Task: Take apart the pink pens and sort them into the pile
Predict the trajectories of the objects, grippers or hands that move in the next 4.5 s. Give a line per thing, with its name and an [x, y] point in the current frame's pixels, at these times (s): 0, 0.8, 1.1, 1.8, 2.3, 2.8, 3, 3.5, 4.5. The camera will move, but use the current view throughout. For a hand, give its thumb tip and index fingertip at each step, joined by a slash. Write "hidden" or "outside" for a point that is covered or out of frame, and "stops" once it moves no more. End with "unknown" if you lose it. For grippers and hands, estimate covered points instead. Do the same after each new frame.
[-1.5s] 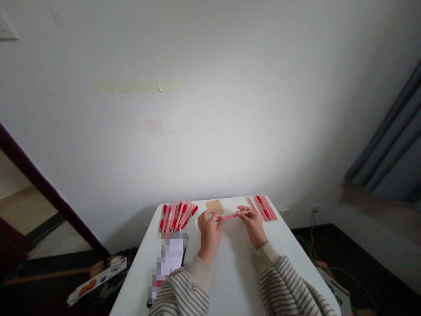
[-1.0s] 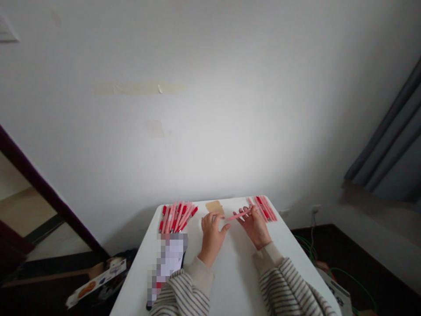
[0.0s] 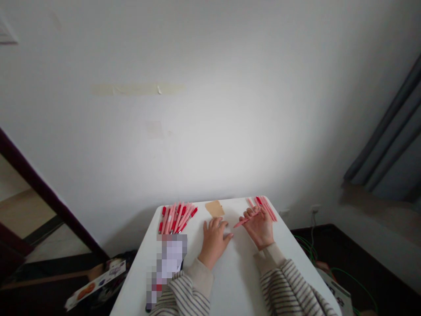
pink pen: [247, 219] [247, 219] [247, 218] [245, 212] [244, 210] [247, 213] stops
small brown paper: [214, 209] [214, 209] [214, 209] [215, 210] [217, 215] [224, 221] [226, 223] [231, 226] [231, 226]
left hand: [231, 235]/[229, 225] [231, 235]/[229, 225] [230, 235]/[229, 225] [223, 227]/[222, 218] [223, 226]/[222, 222] [225, 227]/[228, 225] [227, 231]/[229, 226] [229, 233]/[231, 225] [229, 233]/[231, 227]
right hand: [260, 208]/[258, 213] [260, 206]/[257, 211] [258, 206]/[255, 209] [254, 206]/[250, 207] [242, 210]/[240, 213] [242, 211]/[238, 210] [239, 214]/[237, 212] [238, 216]/[237, 217] [239, 219]/[238, 219]

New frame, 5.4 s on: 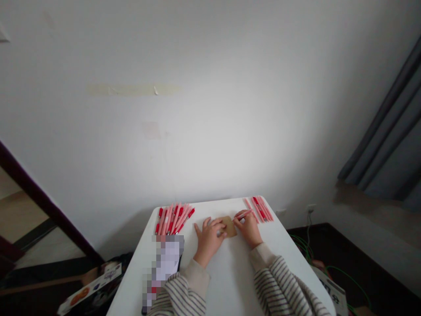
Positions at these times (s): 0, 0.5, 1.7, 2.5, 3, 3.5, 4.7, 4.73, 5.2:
small brown paper: [226, 226] [226, 227] [225, 227] [225, 227] [221, 218] [217, 211] stops
left hand: [224, 235]/[226, 228] [224, 235]/[226, 228] [224, 235]/[225, 226] [223, 235]/[225, 226] [220, 226]/[223, 218] [215, 219]/[218, 212] [234, 214]/[236, 212] [235, 213]/[236, 211] [239, 208]/[240, 204]
right hand: [235, 217]/[235, 219] [236, 213]/[235, 216] [255, 204]/[248, 212] [260, 204]/[251, 215] [252, 206]/[245, 204] [251, 206]/[244, 204] [243, 221]/[244, 220] [243, 221]/[244, 219] [253, 218]/[250, 214]

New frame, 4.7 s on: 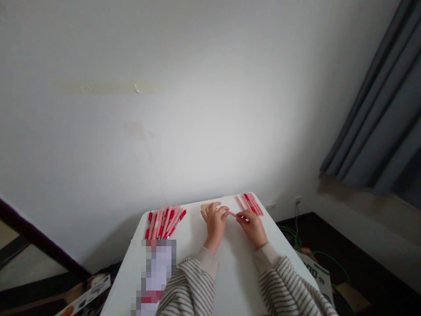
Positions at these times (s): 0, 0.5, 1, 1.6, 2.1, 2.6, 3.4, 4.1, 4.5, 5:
pink pen: [236, 216] [241, 211] stops
left hand: [227, 212]/[229, 210] [231, 206]/[232, 202] [235, 208]/[232, 206] [237, 211]/[236, 209] [239, 213]/[239, 211] stops
right hand: [236, 219]/[237, 217] [246, 215]/[243, 212] [243, 213]/[242, 214] [250, 213]/[248, 214] [252, 214]/[250, 215] stops

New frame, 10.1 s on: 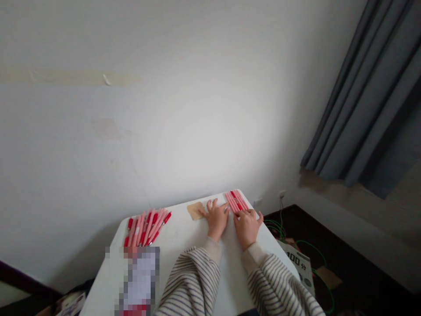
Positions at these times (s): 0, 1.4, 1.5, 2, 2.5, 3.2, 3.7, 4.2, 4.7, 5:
pink pen with red grip: [160, 228] [160, 228] [160, 228] [160, 228] [161, 230] [169, 229] [172, 227] [173, 225] [174, 224] [180, 223]
red pen cap: [168, 218] [168, 218] [168, 218] [168, 218] [168, 218] [177, 217] [179, 216] [181, 214] [179, 210] [188, 212]
left hand: [228, 208]/[228, 204] [206, 213]/[207, 208] [198, 216]/[199, 214] [183, 226]/[183, 225] [180, 225]/[173, 217] [178, 224]/[180, 216] [177, 226]/[181, 215] [176, 225]/[180, 215] [175, 223]/[178, 211] [183, 220]/[187, 211]
right hand: [238, 213]/[234, 217] [222, 211]/[217, 209] [216, 213]/[212, 210] [206, 222]/[202, 220] [206, 223]/[202, 221] [208, 220]/[203, 219] [208, 220]/[204, 220] [208, 220]/[204, 221] [209, 220]/[204, 220] [209, 218]/[205, 216]

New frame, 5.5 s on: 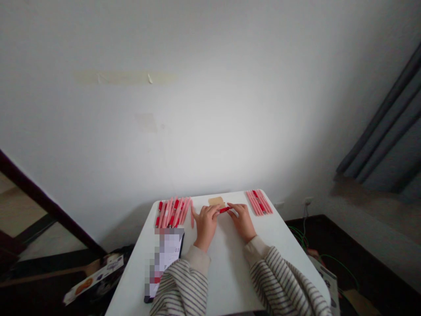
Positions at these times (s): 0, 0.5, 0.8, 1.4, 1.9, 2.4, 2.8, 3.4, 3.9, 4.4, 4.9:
red pen cap: [225, 210] [232, 207] [235, 204] [237, 207] stops
left hand: [218, 212]/[221, 205] [215, 211]/[216, 207] [215, 211]/[215, 209] stops
right hand: [230, 210]/[227, 204] [237, 205]/[234, 204] [240, 203]/[238, 201] [239, 204]/[236, 204] [235, 206]/[233, 208] [233, 208]/[231, 208] [236, 205]/[233, 206] stops

